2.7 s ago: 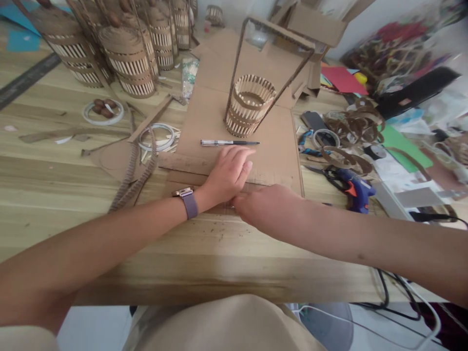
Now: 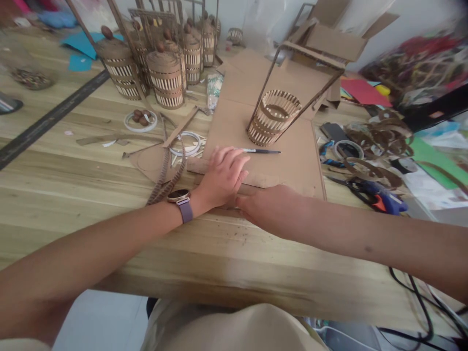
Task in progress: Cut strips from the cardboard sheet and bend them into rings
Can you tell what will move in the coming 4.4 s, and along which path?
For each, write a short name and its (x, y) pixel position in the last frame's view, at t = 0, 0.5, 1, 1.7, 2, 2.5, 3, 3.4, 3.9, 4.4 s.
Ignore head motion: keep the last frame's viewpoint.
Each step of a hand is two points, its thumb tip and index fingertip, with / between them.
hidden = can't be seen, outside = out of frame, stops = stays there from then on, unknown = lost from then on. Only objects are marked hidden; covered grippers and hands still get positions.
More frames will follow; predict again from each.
yellow and black utility knife: hidden hidden hidden hidden (258, 210) (240, 209) (278, 218) (335, 226) (311, 217) (286, 208)
long flat cardboard strip: (247, 177) (249, 178) (249, 178) (250, 180) (251, 178) (250, 178) (251, 179) (250, 179) (256, 178) (257, 177)
left hand: (245, 170)/(248, 159) (244, 174)/(244, 157) (244, 175)/(243, 158) (244, 176)/(244, 159) (244, 175)/(244, 158) (245, 175)/(245, 158) (244, 176)/(244, 160) (244, 175)/(244, 159) (239, 163)/(243, 155) (245, 179)/(246, 169)

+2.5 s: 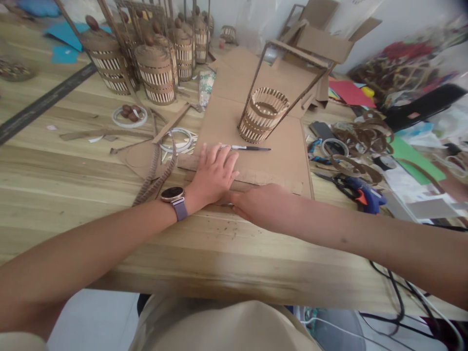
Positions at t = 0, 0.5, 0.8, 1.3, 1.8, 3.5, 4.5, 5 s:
yellow and black utility knife: (230, 205) (266, 212) (320, 219) (298, 211) (274, 203) hidden hidden hidden
left hand: (235, 172)/(235, 155) (234, 172)/(235, 156) (234, 171)/(234, 156) (229, 159)/(233, 152) (235, 175)/(237, 166) (234, 179)/(237, 164) (232, 175)/(237, 163) (231, 179)/(237, 163)
right hand: (242, 206)/(239, 206) (279, 211)/(270, 213) (317, 218)/(307, 216) unknown

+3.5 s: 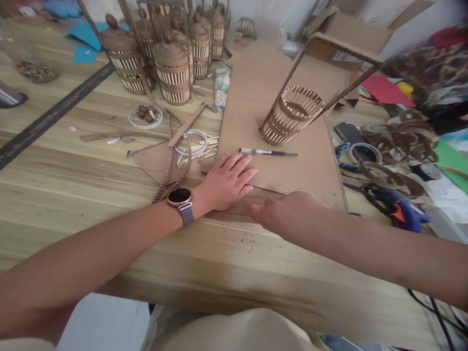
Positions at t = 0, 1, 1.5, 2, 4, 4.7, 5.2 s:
right hand: (278, 214)/(262, 217) (245, 211)/(239, 212) (251, 214)/(237, 215) unknown

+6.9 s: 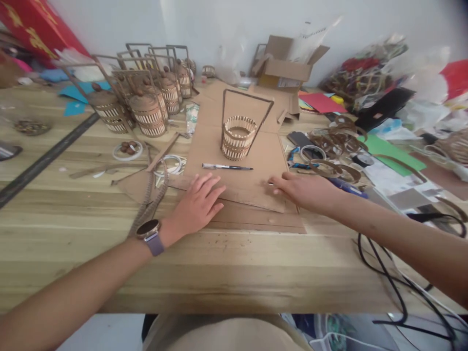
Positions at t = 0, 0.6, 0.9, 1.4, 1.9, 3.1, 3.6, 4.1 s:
yellow and black utility knife: hidden (275, 180) (275, 180) (275, 180) (275, 180) (275, 179) (306, 240) (335, 237)
left hand: (220, 203)/(223, 189) (176, 210)/(177, 197) (188, 222)/(187, 206) (204, 203)/(199, 206) (198, 201)/(204, 202) (190, 228)/(208, 217) (189, 228)/(207, 218) (194, 228)/(207, 218)
right hand: (275, 192)/(272, 186) (256, 232)/(254, 210) (264, 222)/(252, 213) (259, 208)/(257, 209) (270, 207)/(262, 204) (283, 186)/(274, 178) (305, 239)/(285, 228) (336, 229)/(330, 246)

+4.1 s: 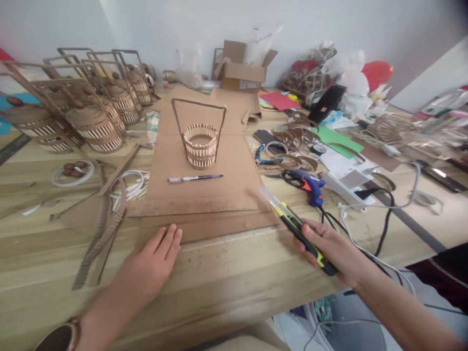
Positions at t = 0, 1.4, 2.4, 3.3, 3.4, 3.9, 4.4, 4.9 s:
yellow and black utility knife: (298, 230) (316, 233) (305, 232) (305, 238) (307, 242) (306, 240) (313, 249) (315, 251)
left hand: (161, 251)/(179, 235) (214, 236)/(235, 235) (213, 233)/(235, 234) (217, 234)/(237, 233) (218, 235)/(239, 233) stops
right hand: (298, 223)/(297, 238) (319, 240)/(299, 222) (305, 237)/(287, 222) (306, 245)/(293, 233) (308, 247)/(294, 235) (306, 246)/(292, 232) (311, 252)/(297, 238) (318, 257)/(302, 244)

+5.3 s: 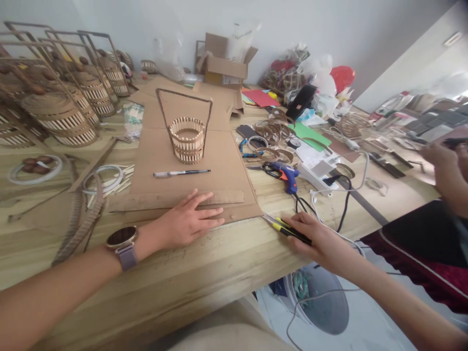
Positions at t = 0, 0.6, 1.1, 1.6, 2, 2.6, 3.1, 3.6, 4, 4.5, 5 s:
yellow and black utility knife: (288, 230) (280, 221) (278, 221) (275, 222) (271, 227) (268, 216) (260, 221) (252, 227) (242, 235) (216, 237) (209, 247)
left hand: (206, 225)/(225, 222) (203, 222)/(223, 218) (205, 220)/(223, 216) (208, 220)/(225, 215) (208, 221)/(225, 216) (213, 217)/(225, 209) (214, 216)/(225, 208) (197, 216)/(212, 212) (198, 216)/(212, 212) (196, 206)/(209, 206) (195, 202)/(208, 210)
right hand: (288, 234)/(277, 227) (280, 225)/(268, 216) (276, 224)/(266, 217) (274, 226)/(264, 217) (269, 229)/(260, 221) (266, 220)/(261, 214) (257, 224)/(252, 219) (250, 228)/(246, 223) (240, 234)/(235, 226) (215, 244)/(213, 232) (204, 248)/(201, 236)

